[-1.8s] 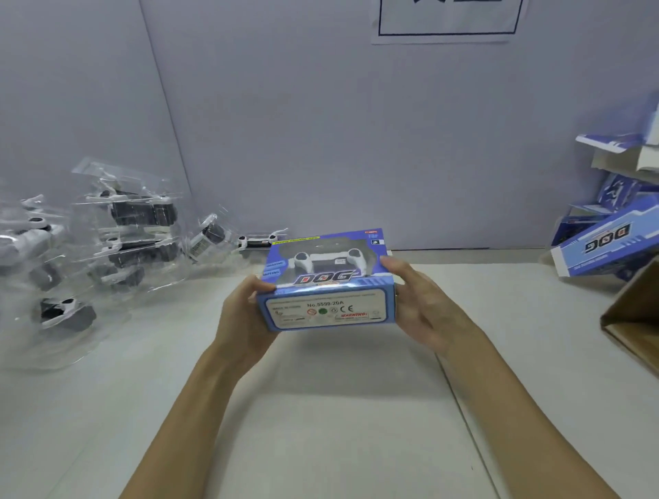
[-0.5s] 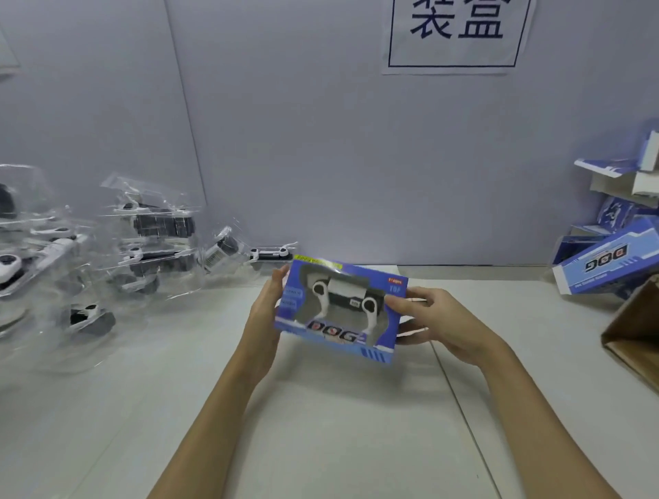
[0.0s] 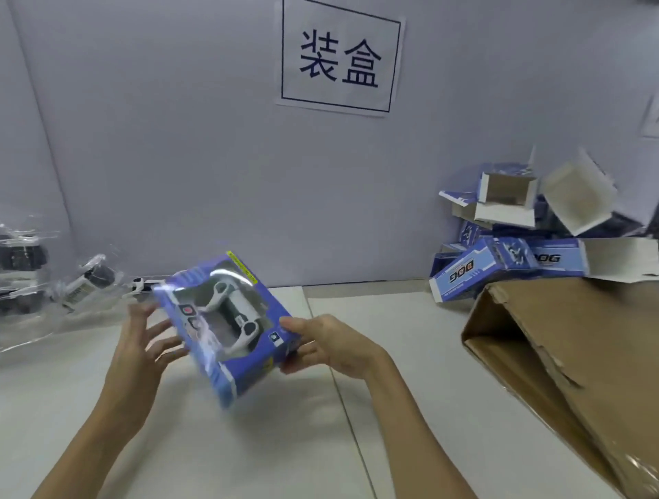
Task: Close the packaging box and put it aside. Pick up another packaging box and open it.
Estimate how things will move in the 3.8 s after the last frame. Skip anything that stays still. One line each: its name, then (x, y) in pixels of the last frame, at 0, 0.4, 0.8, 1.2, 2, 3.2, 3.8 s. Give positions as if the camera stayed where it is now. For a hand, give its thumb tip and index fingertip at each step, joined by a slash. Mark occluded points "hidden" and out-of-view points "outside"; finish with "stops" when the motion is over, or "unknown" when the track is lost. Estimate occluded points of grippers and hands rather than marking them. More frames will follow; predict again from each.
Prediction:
blue DOG toy packaging box: (227, 327) (548, 266) hidden hidden hidden hidden hidden
blue DOG toy packaging box: (482, 268) (482, 268) (482, 268) (428, 269) (251, 273) (177, 374) (183, 373)
left hand: (142, 300)/(171, 303) (154, 320)/(191, 333) (188, 325)/(217, 347) (197, 324)/(226, 348) (219, 326)/(194, 312) (217, 311)/(180, 266) (225, 314)/(180, 264)
right hand: (278, 324)/(276, 347) (447, 242)/(453, 256) (420, 285)/(425, 253) unknown

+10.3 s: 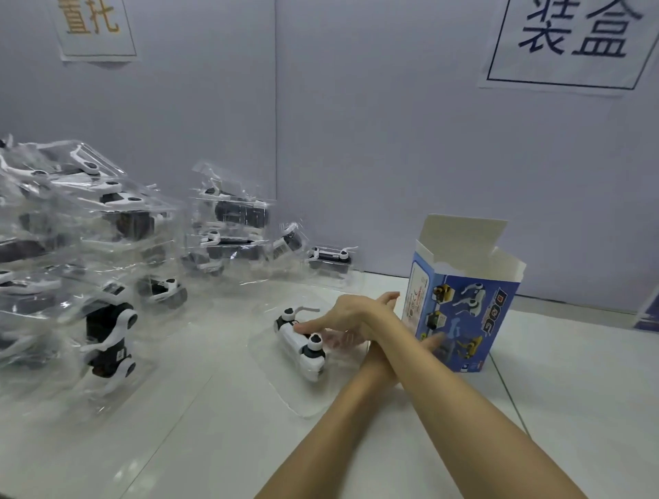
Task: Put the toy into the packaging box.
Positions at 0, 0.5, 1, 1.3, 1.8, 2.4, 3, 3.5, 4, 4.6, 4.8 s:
blue DOG toy packaging box: hidden hidden (382, 309) (386, 299) (338, 306) (366, 317) (350, 317) (341, 307) (341, 307) (357, 313) (363, 312)
robot dog toy in clear plastic tray: (301, 347) (292, 296) (398, 258) (474, 284) (477, 317) (462, 317) (442, 320) (435, 323) (431, 327) (360, 301) (365, 296)
right hand: (284, 323)/(332, 333) (308, 296)/(313, 292) (409, 250)/(403, 258) (515, 268)/(485, 277) (516, 309)/(497, 312) (467, 305)/(470, 328) (432, 353)/(450, 311) (412, 338)/(444, 326) (408, 331)/(449, 334) (421, 350)/(414, 319) (421, 335)/(423, 304)

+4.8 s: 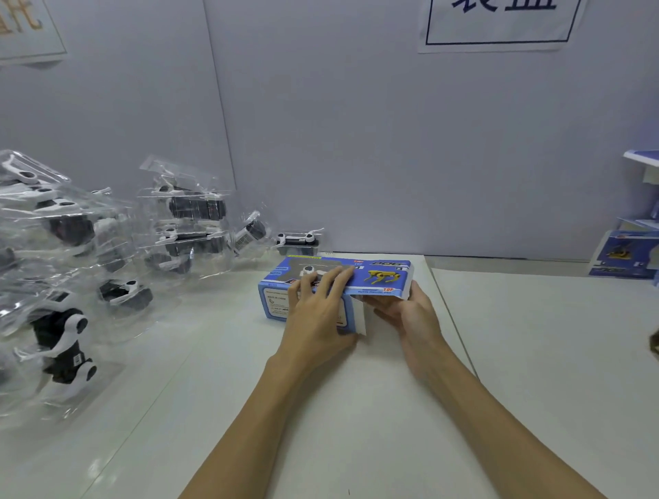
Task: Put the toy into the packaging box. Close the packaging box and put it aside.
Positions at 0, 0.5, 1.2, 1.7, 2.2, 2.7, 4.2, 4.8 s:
blue DOG toy packaging box: (321, 290) (368, 301) (367, 310) (367, 308) (343, 274) (342, 285) (332, 275) (332, 273)
robot dog toy in clear plastic tray: (321, 275) (368, 243) (367, 260) hidden hidden hidden hidden hidden
left hand: (359, 334)/(350, 270) (346, 255)/(318, 224) (342, 248)/(348, 260) (345, 254)/(343, 247) (394, 298)/(332, 230) (391, 320)/(354, 240) (380, 297)/(357, 238) (376, 298)/(352, 240)
right hand: (377, 305)/(378, 275) (428, 238)/(413, 218) (400, 246)/(403, 221) (428, 243)/(396, 252) (383, 256)/(395, 255) (388, 261)/(388, 225) (382, 261)/(372, 227) (363, 275)/(370, 231)

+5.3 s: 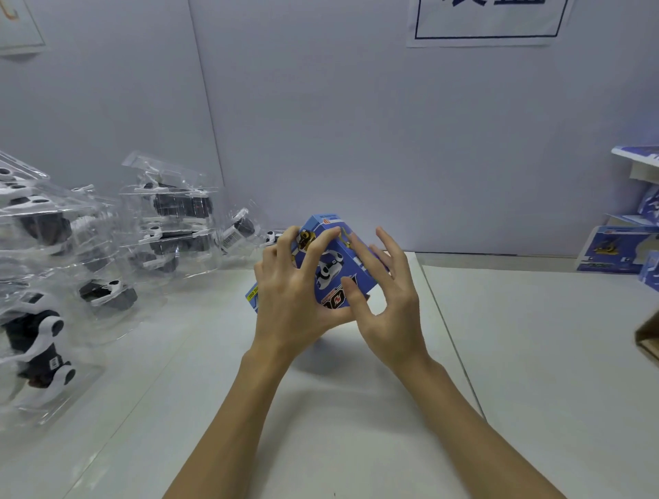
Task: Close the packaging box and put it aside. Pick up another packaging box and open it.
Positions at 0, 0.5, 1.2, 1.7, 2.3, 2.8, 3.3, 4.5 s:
blue DOG toy packaging box: (319, 270) (336, 267) (348, 288) (364, 277) (363, 292) outside hidden hidden
robot dog toy in clear plastic tray: hidden hidden (351, 285) (368, 276) (368, 286) outside hidden hidden
left hand: (362, 290)/(330, 230) (367, 316)/(334, 237) (306, 261)/(296, 244) (335, 273)/(323, 251) (317, 265)/(324, 268) (285, 263)/(322, 272) (289, 263)/(327, 278) (383, 338)/(347, 248)
right hand: (350, 278)/(360, 238) (372, 263)/(379, 234) (393, 267)/(387, 269) (418, 254)/(395, 256) (410, 287)/(400, 289) (647, 206)/(633, 218) (595, 217)/(602, 210) (443, 252)/(436, 248)

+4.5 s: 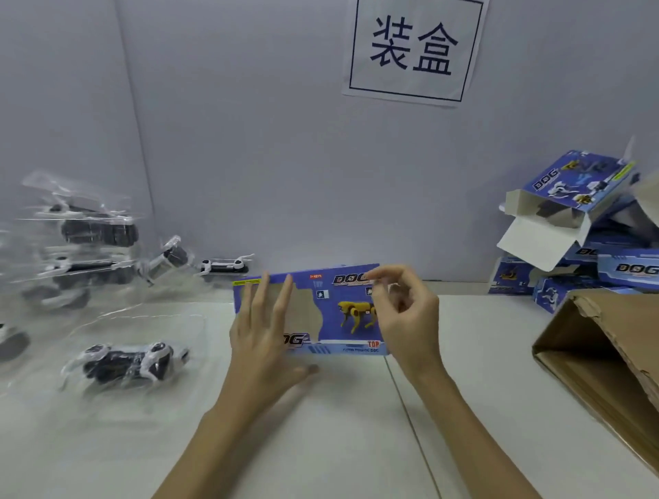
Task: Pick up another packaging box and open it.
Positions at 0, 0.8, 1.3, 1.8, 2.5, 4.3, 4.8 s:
blue DOG toy packaging box: (309, 312) (300, 317) (327, 344) (327, 348) (316, 347) hidden hidden
robot dog toy in clear plastic tray: (126, 365) (126, 365) (126, 365) (126, 365) (126, 365) (126, 365) (120, 353)
left hand: (323, 371)/(287, 281) (305, 322)/(253, 261) (312, 311)/(298, 296) (309, 315)/(288, 287) (299, 304)/(275, 277) unknown
right hand: (377, 284)/(370, 281) (341, 298)/(340, 270) (360, 289)/(371, 265) (357, 299)/(361, 280) (345, 302)/(364, 287) (162, 336)/(142, 331) (116, 361)/(134, 350)

